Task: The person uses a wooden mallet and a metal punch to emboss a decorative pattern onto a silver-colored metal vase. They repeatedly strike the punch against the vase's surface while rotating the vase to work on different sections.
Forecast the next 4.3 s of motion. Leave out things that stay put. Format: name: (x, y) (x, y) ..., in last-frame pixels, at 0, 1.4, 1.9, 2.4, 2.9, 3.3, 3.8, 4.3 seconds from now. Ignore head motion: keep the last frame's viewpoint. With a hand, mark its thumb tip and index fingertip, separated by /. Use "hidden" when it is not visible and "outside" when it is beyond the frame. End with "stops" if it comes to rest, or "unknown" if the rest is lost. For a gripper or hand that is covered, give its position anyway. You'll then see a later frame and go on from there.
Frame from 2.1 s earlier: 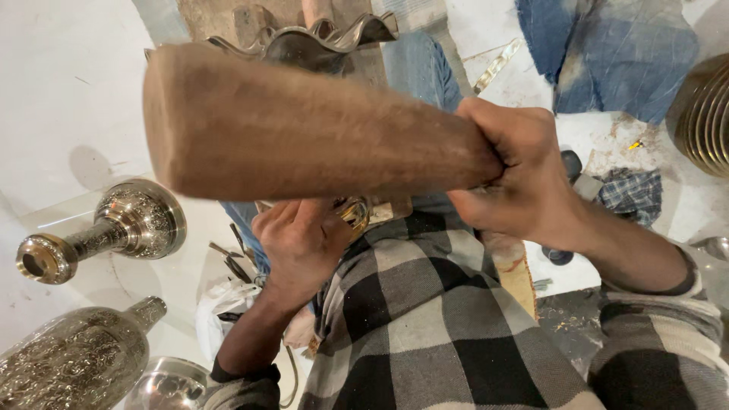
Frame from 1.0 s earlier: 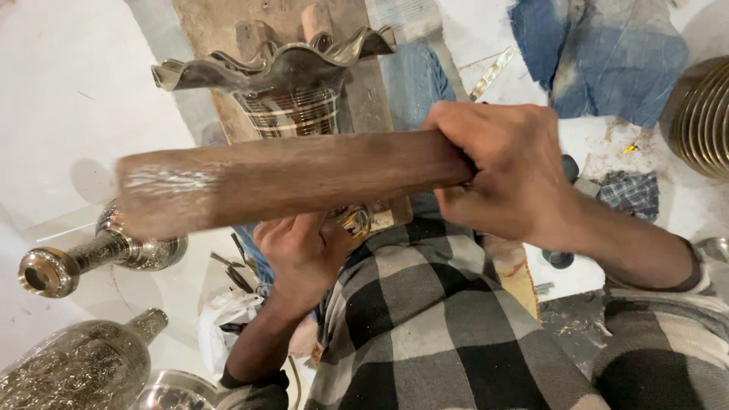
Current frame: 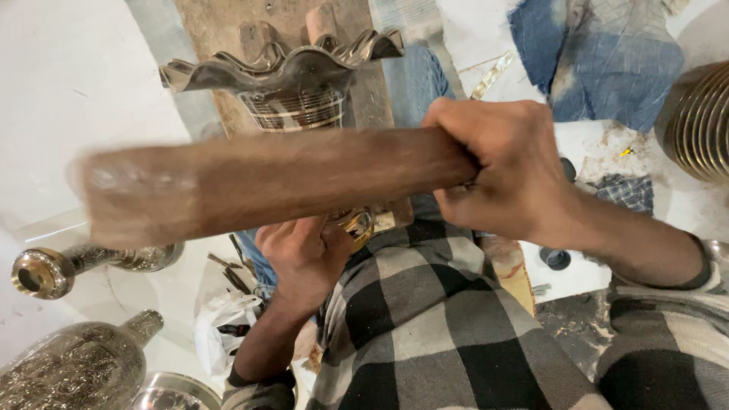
wooden mallet: (287, 182) (486, 109) (351, 149) (320, 169) (222, 163) (208, 176) (201, 183) (272, 192)
left hand: (323, 229)/(332, 188) (302, 195)/(284, 165) (309, 226)/(318, 189) (301, 212)/(302, 193) (292, 221)/(296, 205) (294, 222)/(295, 203) (295, 216)/(295, 195) (294, 216)/(295, 196)
right hand: (437, 169)/(434, 151) (401, 174)/(413, 167) (430, 191)/(436, 157) (455, 191)/(450, 159) (419, 199)/(405, 156) (412, 183)/(390, 140) (410, 178)/(391, 135) (431, 180)/(417, 143)

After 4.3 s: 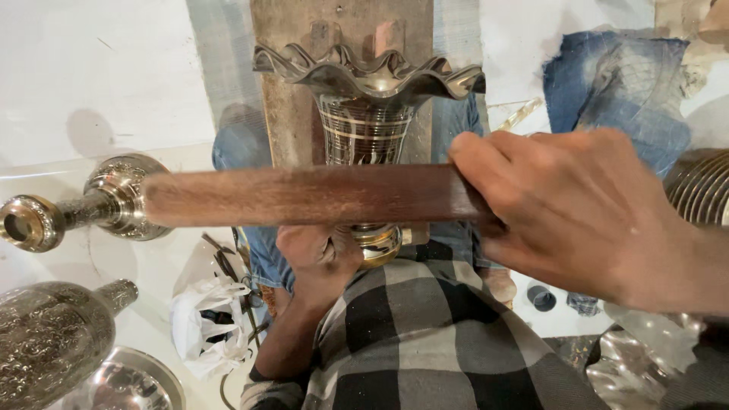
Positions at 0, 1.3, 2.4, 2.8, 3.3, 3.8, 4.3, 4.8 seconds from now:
wooden mallet: (330, 194) (294, 180) (336, 183) (294, 123) (388, 88) (365, 116) (353, 149) (334, 139)
left hand: (340, 220)/(350, 201) (346, 220)/(355, 195) (346, 223)/(355, 195) (351, 229)/(357, 201) (344, 188)/(343, 162) (353, 208)/(370, 164) (350, 211)/(361, 171) (354, 211)/(361, 168)
right hand: (488, 212)/(486, 177) (501, 200)/(497, 156) (499, 188)/(491, 155) (485, 188)/(490, 159) (445, 195)/(455, 170) (476, 207)/(483, 165) (513, 198)/(513, 153) (511, 187)/(512, 137)

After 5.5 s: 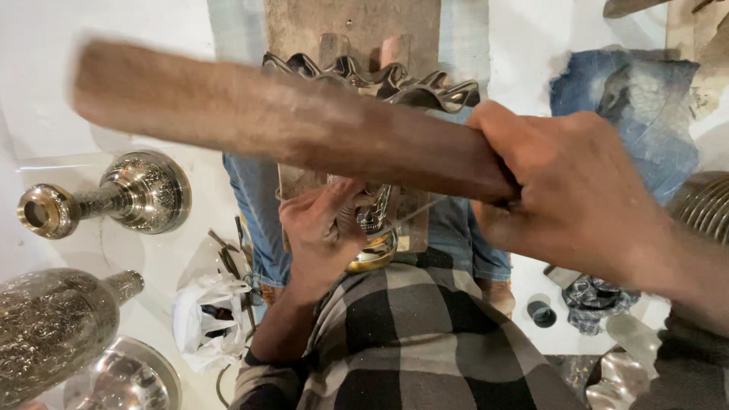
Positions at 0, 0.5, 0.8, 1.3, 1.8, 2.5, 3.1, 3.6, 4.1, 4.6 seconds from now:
wooden mallet: (302, 123) (391, 95) (441, 55) (550, 78) (448, 151) (568, 174) (508, 180) (482, 152) (421, 89) (361, 121)
dark-handled metal punch: hidden hidden (386, 173) (369, 167) (368, 171) (369, 176) (327, 156) (376, 167) (390, 177) (380, 180)
left hand: (345, 213)/(359, 175) (356, 194)/(371, 148) (357, 188)/(369, 158) (344, 193)/(350, 153) (347, 189)/(355, 153) (351, 193)/(359, 158) (347, 185)/(345, 154) (343, 184)/(358, 150) (352, 190)/(373, 159) (350, 197)/(367, 165)
right hand: (499, 194)/(491, 154) (457, 206)/(469, 175) (480, 184)/(498, 151) (461, 168)/(476, 158) (411, 159)/(415, 159) (488, 171)/(505, 168) (426, 216)/(436, 219) (422, 226)/(443, 208) (461, 218)/(486, 182) (510, 224)/(508, 176)

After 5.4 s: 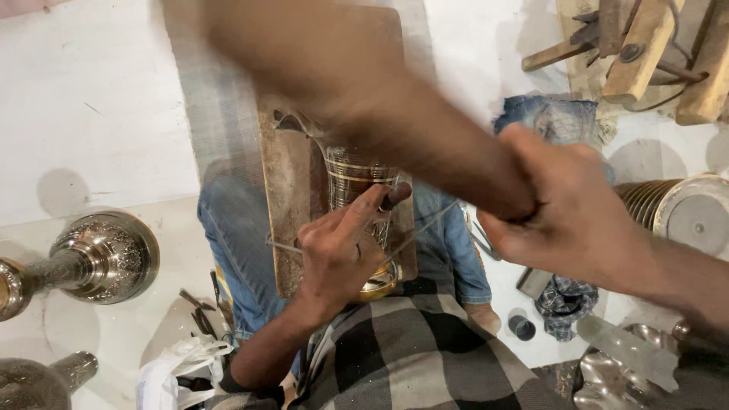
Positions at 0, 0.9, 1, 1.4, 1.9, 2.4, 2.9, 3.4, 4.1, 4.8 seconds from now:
wooden mallet: (382, 102) (658, 184) (661, 172) (370, 181) (357, 163) (351, 157) (358, 91) (359, 116) (311, 96) (336, 136)
left hand: (363, 223)/(378, 186) (354, 215)/(367, 178) (358, 220)/(373, 179) (358, 222)/(377, 183) (359, 225)/(377, 179) (358, 220)/(377, 180) (360, 220)/(379, 176) (366, 216)/(374, 170) (362, 216)/(370, 182) (360, 223)/(373, 176)
right hand: (491, 210)/(500, 176) (554, 183)/(599, 167) (541, 188)/(581, 174) (504, 231)/(491, 184) (504, 210)/(495, 178) (495, 211)/(478, 171) (480, 182)/(488, 155) (464, 187)/(463, 157) (473, 196)/(475, 171) (480, 184)/(479, 164)

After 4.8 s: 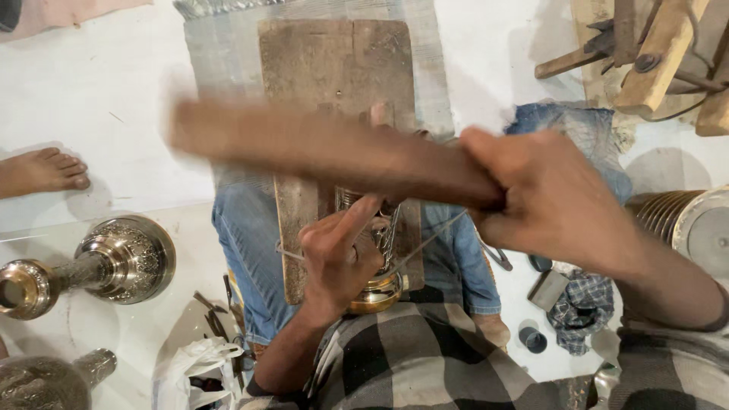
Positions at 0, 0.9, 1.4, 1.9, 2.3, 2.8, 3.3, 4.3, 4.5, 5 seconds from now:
wooden mallet: (339, 154) (392, 102) (348, 119) (472, 111) (489, 104) (410, 144) (443, 88) (367, 163) (379, 172) (397, 152)
dark-handled metal punch: (387, 206) (368, 195) (325, 195) (277, 195) (295, 204) (378, 211) (374, 201) (364, 210) (364, 214) (370, 210)
left hand: (363, 236)/(376, 193) (350, 212)/(358, 186) (350, 210)/(365, 187) (304, 220)/(293, 186) (321, 230)/(311, 191) (337, 221)/(364, 194) (346, 219)/(367, 187) (340, 214)/(363, 193) (350, 215)/(369, 197) (341, 218)/(364, 197)
right hand: (481, 202)/(480, 183) (461, 208)/(472, 180) (467, 207)/(476, 176) (454, 251)/(454, 234) (443, 274)/(445, 236) (451, 258)/(458, 219) (461, 213)/(468, 184) (484, 243)/(485, 210) (489, 265)/(484, 229) (462, 244)/(469, 201)

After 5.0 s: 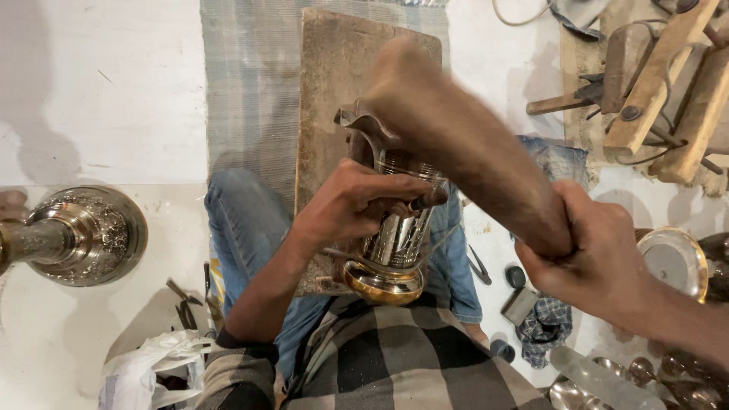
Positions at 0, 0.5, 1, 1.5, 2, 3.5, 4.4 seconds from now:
wooden mallet: (469, 148) (454, 166) (417, 174) (394, 167) (382, 177) (411, 168) (434, 175)
dark-handled metal punch: (424, 202) (400, 187) (389, 227) (393, 224) (392, 229) (405, 228) (408, 234)
left hand: (387, 208)/(425, 187) (385, 195)/(403, 175) (375, 235)/(383, 209) (380, 234)/(385, 216) (380, 235)/(391, 217) (371, 245)/(401, 216) (366, 246)/(402, 216)
right hand: (523, 239)/(536, 199) (524, 250)/(535, 221) (472, 266)/(479, 239) (502, 255)/(493, 213) (522, 254)/(512, 230) (493, 265)/(497, 223) (496, 262)/(509, 235)

